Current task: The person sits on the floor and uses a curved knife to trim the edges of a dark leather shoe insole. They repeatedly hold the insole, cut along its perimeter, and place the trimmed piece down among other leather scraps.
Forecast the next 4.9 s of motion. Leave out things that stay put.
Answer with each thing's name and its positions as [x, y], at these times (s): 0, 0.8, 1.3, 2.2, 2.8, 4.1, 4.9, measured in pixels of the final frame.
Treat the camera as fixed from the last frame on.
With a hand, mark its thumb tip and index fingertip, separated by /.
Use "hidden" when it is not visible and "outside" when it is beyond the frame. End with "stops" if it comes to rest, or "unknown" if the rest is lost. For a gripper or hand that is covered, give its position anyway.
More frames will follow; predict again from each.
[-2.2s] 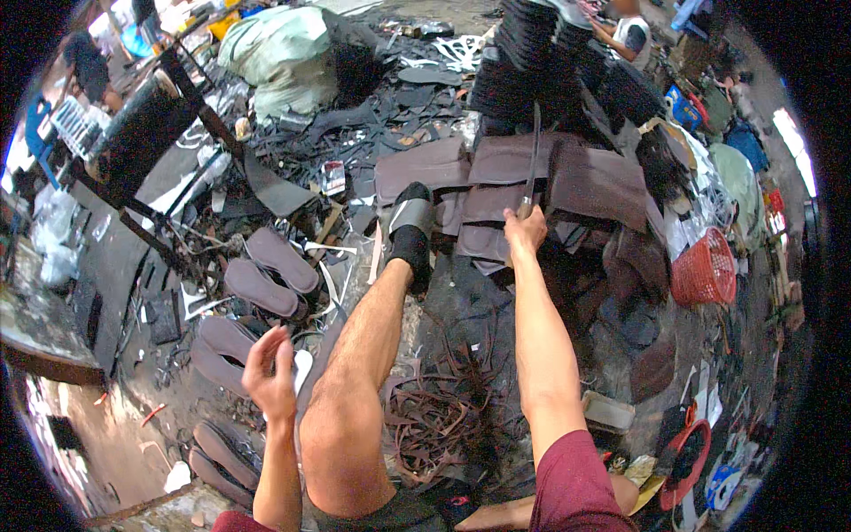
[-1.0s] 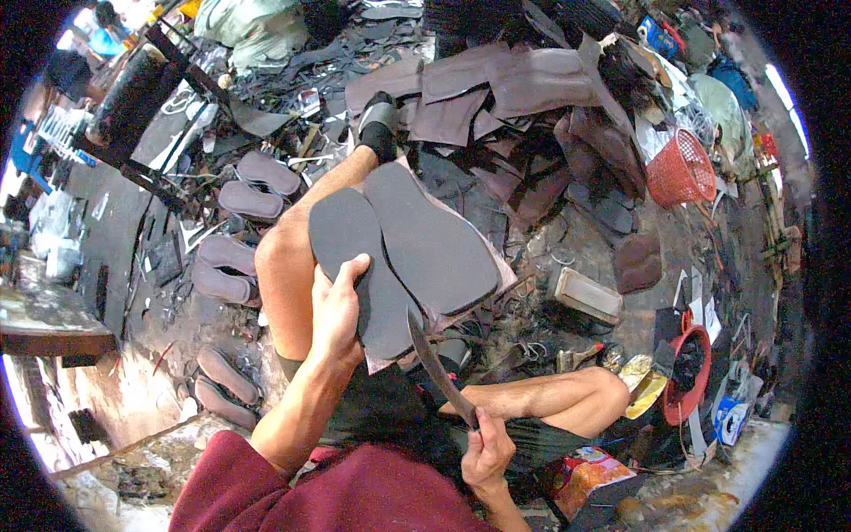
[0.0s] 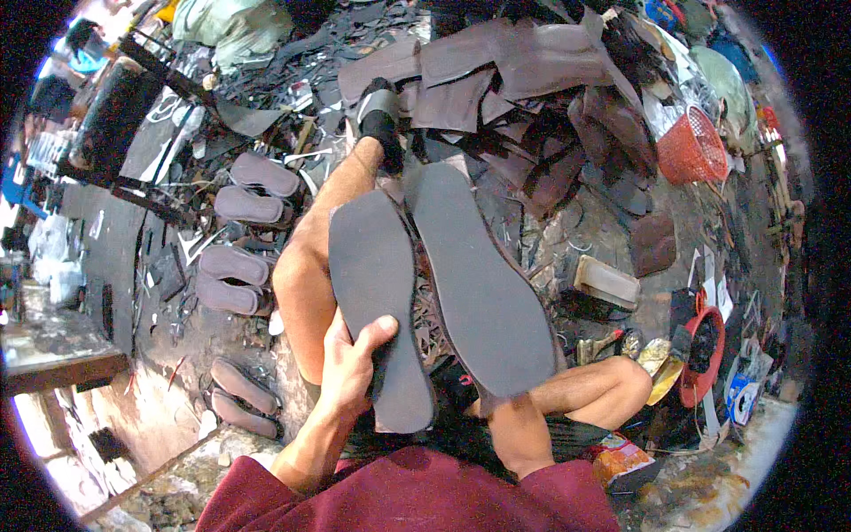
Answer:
long curved knife: [379, 283] [333, 278] [431, 242] [611, 276] [655, 321] [651, 217] [501, 317]
dark leather insole: [382, 306] [386, 414] [382, 417] [456, 437] [456, 439] [446, 264] [436, 225]
dark leather insole: [479, 282] [502, 360] [497, 272] stops
left hand: [397, 322]/[386, 291] [388, 349]/[393, 334] [369, 332]/[397, 315] [455, 376]/[445, 401] [455, 394]/[445, 389] [498, 293]/[485, 281] [462, 240]/[460, 228]
right hand: [465, 349]/[465, 313] [454, 364]/[452, 314] [426, 384]/[462, 302] [499, 379]/[517, 331] [505, 380]/[533, 351] [556, 309]/[584, 268] [514, 407]/[518, 379]

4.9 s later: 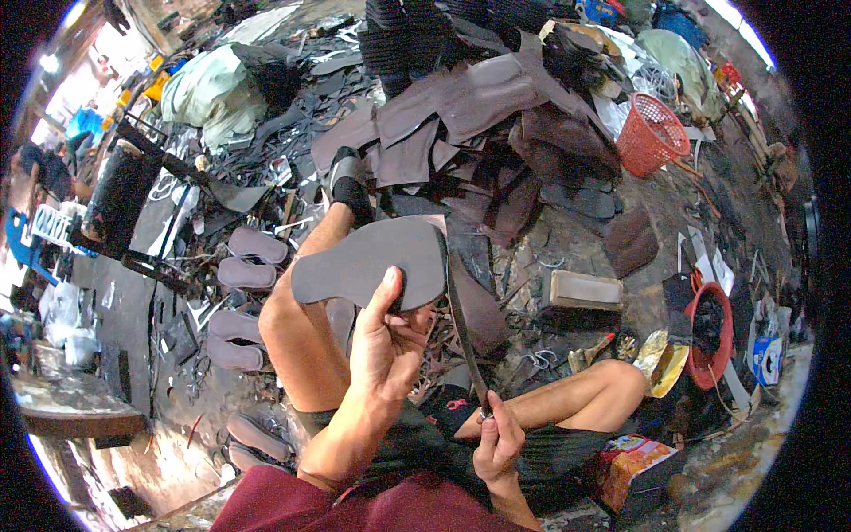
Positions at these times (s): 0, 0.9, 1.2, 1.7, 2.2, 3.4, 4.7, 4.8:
long curved knife: [464, 339] [413, 341] [432, 404] [342, 327] [296, 308] [379, 400] [538, 259] [527, 215]
dark leather insole: [372, 266] [368, 336] [356, 344] [354, 355] [368, 408] [420, 455] [243, 301] [232, 308]
left hand: [391, 274]/[395, 266] [382, 368]/[400, 354] [369, 373]/[387, 371] [376, 416]/[381, 380] [341, 379]/[354, 353] [427, 433]/[447, 404] [301, 368]/[247, 326] [285, 363]/[244, 329]
right hand: [492, 419]/[491, 392] [483, 410]/[478, 379] [494, 455]/[488, 431] [419, 372]/[406, 350] [384, 379]/[371, 346] [500, 402]/[473, 375] [531, 280]/[547, 260] [515, 286]/[524, 275]

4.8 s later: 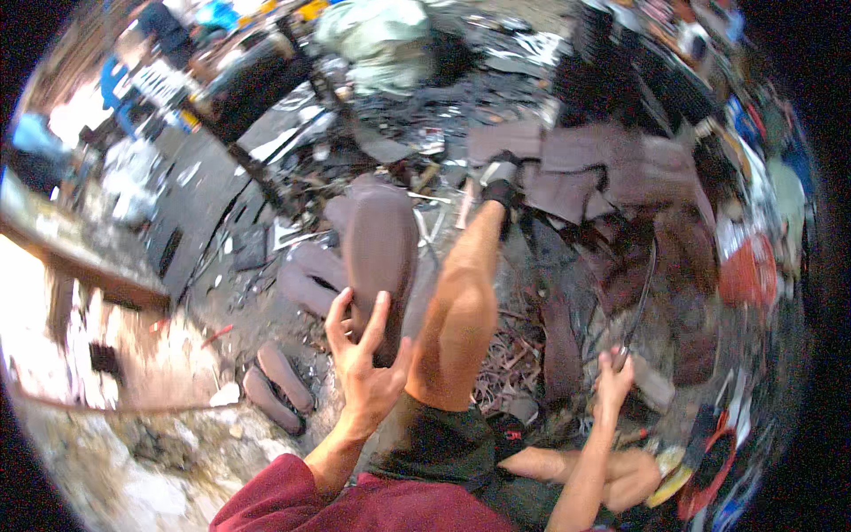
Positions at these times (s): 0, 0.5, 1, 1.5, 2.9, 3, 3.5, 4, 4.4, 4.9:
long curved knife: [641, 299] [664, 314] [690, 332] [629, 371] [472, 410] [458, 394] [448, 319] [560, 396] [547, 407] [497, 341]
dark leather insole: [380, 266] [301, 336] [314, 294] stops
dark leather insole: [558, 343] [558, 343] [558, 343] [529, 339] [424, 436] [422, 435] [440, 446] [501, 286] [499, 310] [463, 354]
left hand: [402, 342]/[384, 294] [336, 347]/[309, 344] [377, 253]/[368, 247] [514, 359]/[509, 331] [454, 373]/[463, 358] [451, 373]/[461, 360] [498, 410]/[495, 398] [551, 318]/[548, 306] [550, 340]/[555, 336] [502, 425]/[501, 387]
right hand: [604, 356]/[613, 349] [600, 365]/[625, 357] [626, 385]/[637, 384] [600, 447]/[610, 430] [502, 457]/[510, 433] [509, 441]/[516, 413] [535, 387]/[527, 361] [556, 466]/[568, 445] [547, 468]/[560, 448] [513, 417]/[527, 387]

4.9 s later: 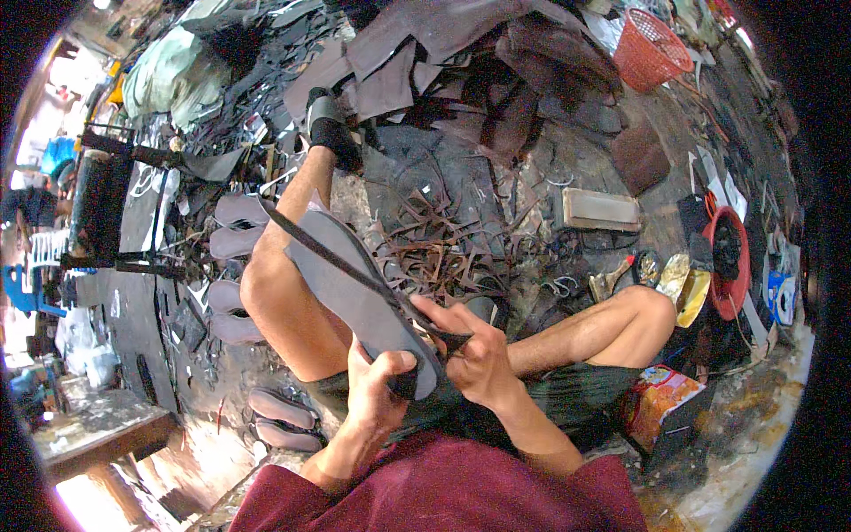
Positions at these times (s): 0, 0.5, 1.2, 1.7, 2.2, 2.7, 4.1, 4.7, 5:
long curved knife: [356, 275] [279, 277] [347, 334] [363, 283] [439, 305] [338, 251] hidden [594, 239] [583, 203]
dark leather insole: [359, 301] [373, 377] [382, 403] [411, 387] [351, 262] [355, 282] hidden hidden hidden
left hand: [410, 359]/[396, 316] [348, 379]/[349, 325] [345, 345]/[342, 327] [325, 351]/[357, 320] [366, 282]/[375, 265] [394, 331]/[383, 303] [255, 342]/[254, 345] [405, 120]/[407, 101] [464, 133]/[448, 104]
right hand: [430, 338]/[421, 301] [398, 332]/[369, 290] [458, 352]/[425, 323] [429, 297]/[383, 267] [513, 379]/[506, 350] [432, 294]/[414, 262] [733, 265]/[740, 241] [593, 279]/[593, 282] [582, 239]/[581, 241]

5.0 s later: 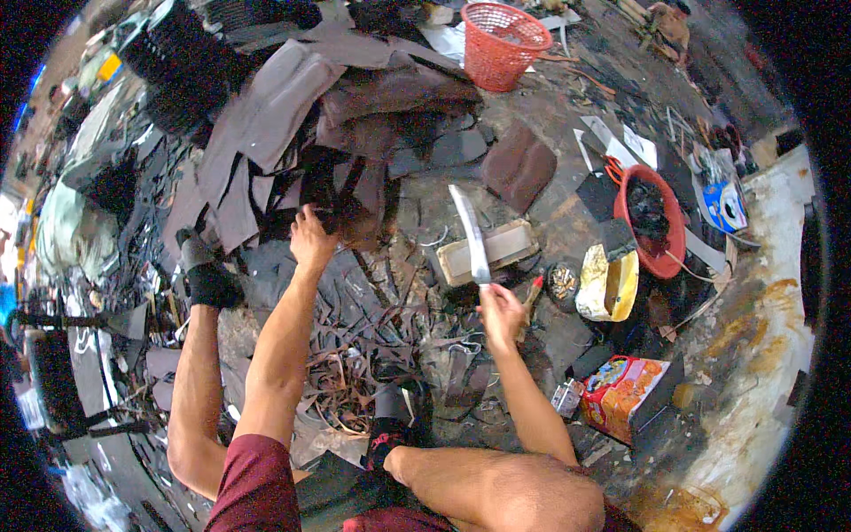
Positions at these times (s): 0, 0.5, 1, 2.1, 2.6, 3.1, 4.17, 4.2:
long curved knife: [476, 250] [513, 220] hidden [446, 299] [379, 438] [293, 412] [375, 466] [385, 467]
dark leather insole: [293, 109] [293, 109] [314, 100] [233, 426] [222, 443] [236, 444] outside outside
dark leather insole: [269, 90] [269, 90] [290, 80] [266, 337] [262, 352] [308, 373] [372, 280] [372, 280]
left hand: [334, 228]/[309, 206] [325, 252]/[319, 236] [310, 153]/[288, 120] [263, 417]/[246, 397] [244, 434]/[234, 417] [268, 454]/[249, 428] [223, 480]/[242, 456] [220, 487]/[240, 462]
right hand: [485, 287]/[487, 287] [518, 270]/[531, 239] [549, 389]/[555, 361] [430, 421]/[440, 381] [453, 472]/[437, 455] [382, 449]/[375, 441] [372, 493]/[354, 456] [387, 486]/[370, 460]

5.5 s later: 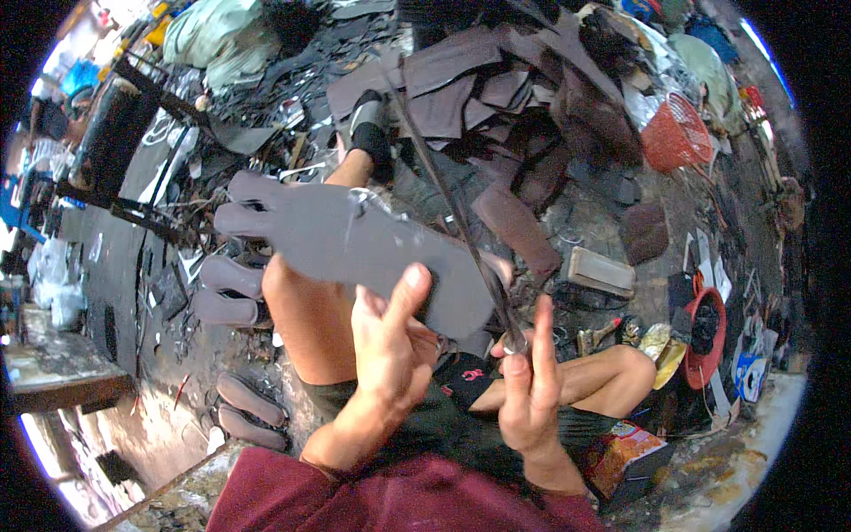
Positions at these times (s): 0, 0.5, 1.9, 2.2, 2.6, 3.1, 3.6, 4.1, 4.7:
long curved knife: [452, 213] [446, 355] [401, 365] [425, 353] [455, 337] [540, 246] [596, 178] [609, 214] [620, 255]
dark leather insole: [383, 259] [402, 307] [384, 389] [407, 388] [337, 267] [437, 422] [350, 295] [216, 316] [173, 354]
dark leather insole: [516, 229] [516, 229] [516, 229] [516, 229] [516, 229] [516, 229] [516, 229] [516, 229] [436, 274]
left hand: [412, 269]/[408, 250] [401, 340]/[410, 336] [374, 360]/[380, 347] [417, 363]/[417, 358] [369, 292]/[353, 267] [438, 367]/[445, 364] [409, 362]/[353, 308] [242, 296]/[221, 323] [364, 277]/[331, 237]
right hand: [512, 353]/[525, 302] [514, 416]/[511, 388] [487, 397]/[477, 366] [491, 331]/[472, 291] [511, 402]/[509, 374] [517, 349]/[503, 306] [524, 225]/[528, 212] [531, 250]/[549, 230] [530, 348]/[542, 344]

